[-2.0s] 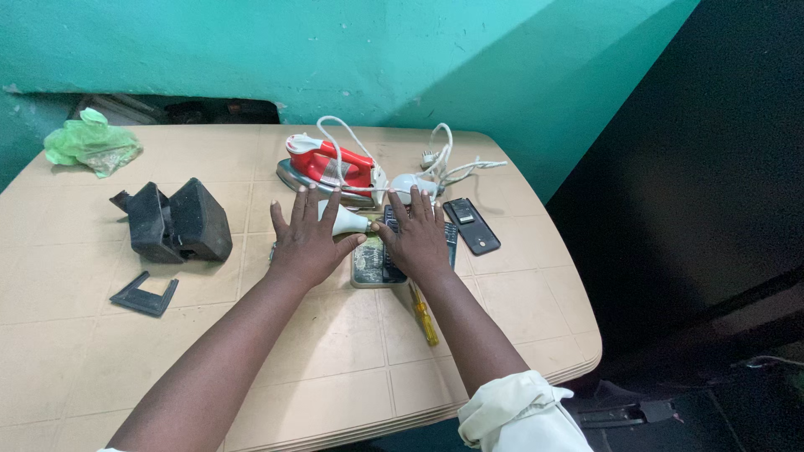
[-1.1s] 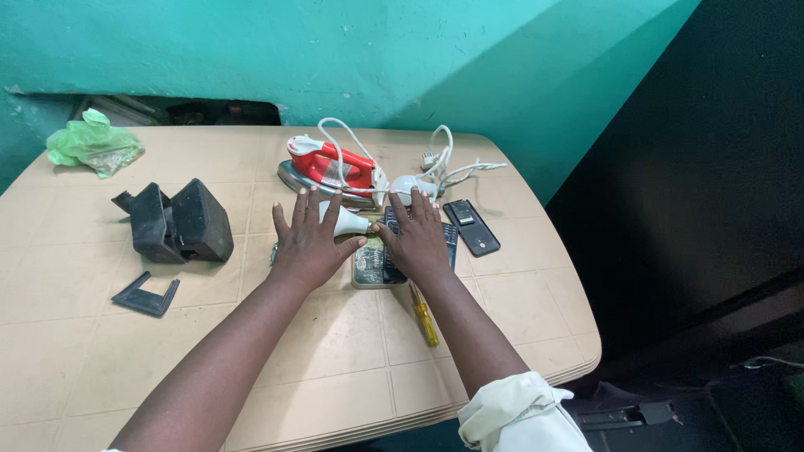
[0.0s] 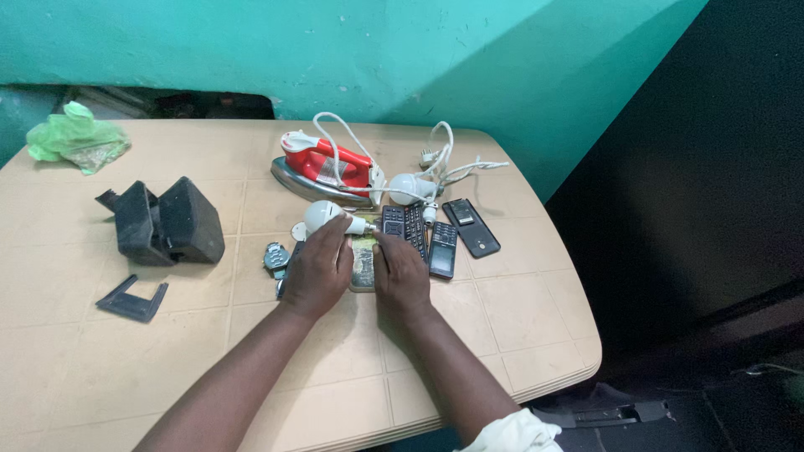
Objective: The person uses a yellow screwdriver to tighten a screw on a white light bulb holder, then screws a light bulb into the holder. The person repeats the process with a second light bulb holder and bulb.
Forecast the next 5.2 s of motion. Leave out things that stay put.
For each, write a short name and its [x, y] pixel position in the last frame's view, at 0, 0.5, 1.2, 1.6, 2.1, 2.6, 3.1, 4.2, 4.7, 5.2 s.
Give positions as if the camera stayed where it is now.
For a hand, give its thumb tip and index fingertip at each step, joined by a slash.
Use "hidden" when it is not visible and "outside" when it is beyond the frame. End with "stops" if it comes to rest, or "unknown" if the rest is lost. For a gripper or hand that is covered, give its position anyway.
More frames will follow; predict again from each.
white bulb holder with orange insert: [430, 213] [430, 213] [422, 209] [393, 230] [354, 234] [358, 246] [354, 245] [351, 255] [353, 250] [346, 244]
white bulb holder cap: hidden hidden hidden [405, 232] [370, 234] [372, 242] [367, 241] [366, 256] [363, 250] [359, 245]
left hand: [348, 246]/[345, 220] [341, 231]/[334, 213] [353, 247]/[348, 224] [363, 251]/[355, 219] [350, 245]/[356, 225] [347, 246]/[353, 260] [339, 241]/[356, 266] [347, 237]/[357, 262] [345, 236]/[347, 257] [336, 232]/[351, 258]
right hand: [375, 247]/[377, 232] [445, 214]/[448, 206] [418, 214]/[433, 200] [411, 227]/[401, 222] [372, 242]/[368, 225] [366, 237]/[363, 240] [364, 235]/[358, 237] [350, 261]/[363, 252] [357, 245]/[358, 248] [349, 251]/[353, 233]

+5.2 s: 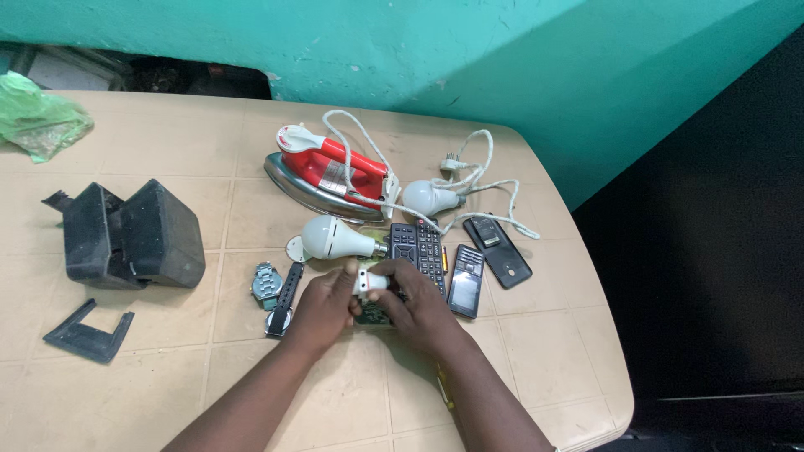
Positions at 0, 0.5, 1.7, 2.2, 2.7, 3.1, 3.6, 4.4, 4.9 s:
white bulb holder with orange insert: [364, 281] [371, 283] [359, 285] [357, 289] [368, 277] [361, 284] [360, 284] [352, 274] [344, 267]
left hand: [353, 265]/[367, 290] [366, 280]/[372, 267] [352, 263]/[367, 291] [350, 262]/[363, 290] [366, 281]/[375, 270] [352, 267]/[366, 284] [347, 263]/[364, 293] [336, 260]/[353, 271] [327, 266]/[346, 254]
right hand: [370, 293]/[374, 270] [375, 286]/[377, 282] [376, 304]/[373, 281] [364, 302]/[372, 285] [379, 283]/[381, 267] [369, 302]/[377, 279] [372, 301]/[377, 277] [376, 294]/[374, 271] [420, 345]/[446, 336]

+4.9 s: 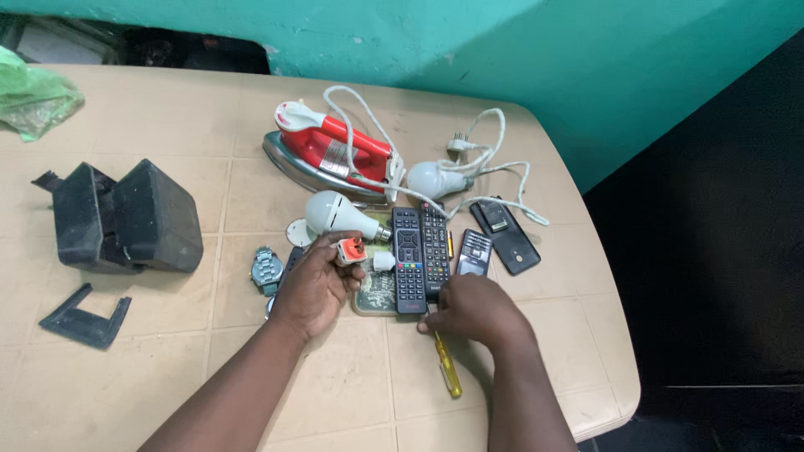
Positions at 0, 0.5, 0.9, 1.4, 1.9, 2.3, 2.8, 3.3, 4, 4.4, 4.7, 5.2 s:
white bulb holder with orange insert: [350, 251] [356, 259] [356, 251] [349, 247] [359, 255] [368, 260] [369, 264] [349, 250] [359, 253] [367, 258] stops
yellow screwdriver: [446, 363] [427, 316] [414, 303] [392, 271] [411, 265] [409, 264] [409, 268] [393, 260] [399, 264] [401, 263] [404, 264] [407, 256]
left hand: [333, 250]/[352, 238] [341, 245]/[359, 241] [358, 258]/[364, 237] [358, 259]/[357, 232] [367, 270]/[368, 240] [376, 276]/[378, 242] [382, 279]/[383, 244] [351, 251]/[361, 234] [370, 264]/[372, 237] [368, 261]/[374, 238] [375, 269]/[376, 237] [379, 275]/[379, 241]
right hand: [426, 330]/[453, 322] [440, 268]/[433, 272] [404, 266]/[388, 243] [394, 280]/[385, 256] [390, 272]/[385, 272] [386, 266]/[380, 268] [394, 272]/[394, 268] [395, 272]/[388, 249] [384, 270]/[378, 275] [385, 269]/[385, 273] [389, 267]/[388, 265] [391, 265]/[388, 270]

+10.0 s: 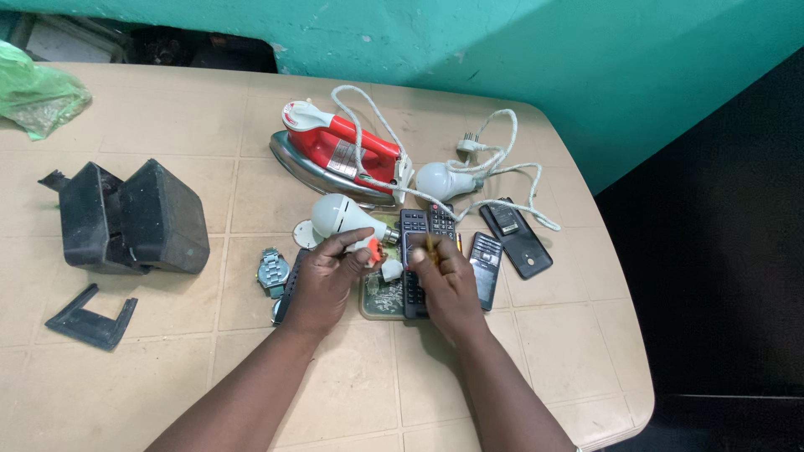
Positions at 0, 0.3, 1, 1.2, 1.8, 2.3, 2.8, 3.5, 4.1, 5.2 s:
yellow screwdriver: [428, 256] [429, 268] [448, 274] [446, 273] [440, 273] [439, 273] [440, 272] [449, 268] [448, 259] [449, 256]
left hand: [367, 250]/[374, 232] [351, 241]/[365, 225] [371, 259]/[375, 239] [368, 257]/[375, 238] [370, 258]/[372, 236] [371, 259]/[372, 237] [372, 259]/[375, 238] [380, 267]/[378, 241] stops
right hand: [413, 255]/[412, 239] [427, 259]/[413, 229] [416, 268]/[419, 263] [418, 268]/[420, 259] [411, 269]/[415, 260] [410, 270]/[413, 260] [410, 269]/[412, 259] [414, 261]/[412, 260] [410, 259]/[413, 256] [412, 255]/[409, 250]

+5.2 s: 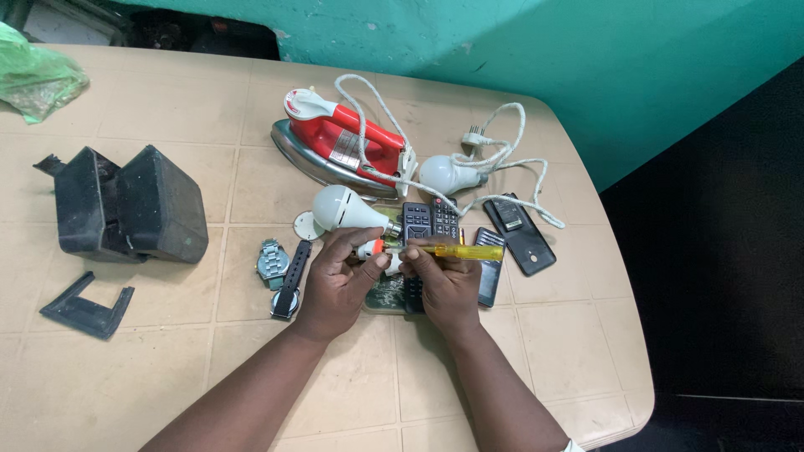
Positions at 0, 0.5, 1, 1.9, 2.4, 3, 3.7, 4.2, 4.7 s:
left hand: [384, 260]/[382, 233] [361, 239]/[373, 223] [365, 241]/[376, 224] [382, 261]/[383, 225] [387, 264]/[392, 233] [381, 257]/[387, 230] [384, 260]/[389, 229] [387, 262]/[389, 230] [388, 267]/[391, 235]

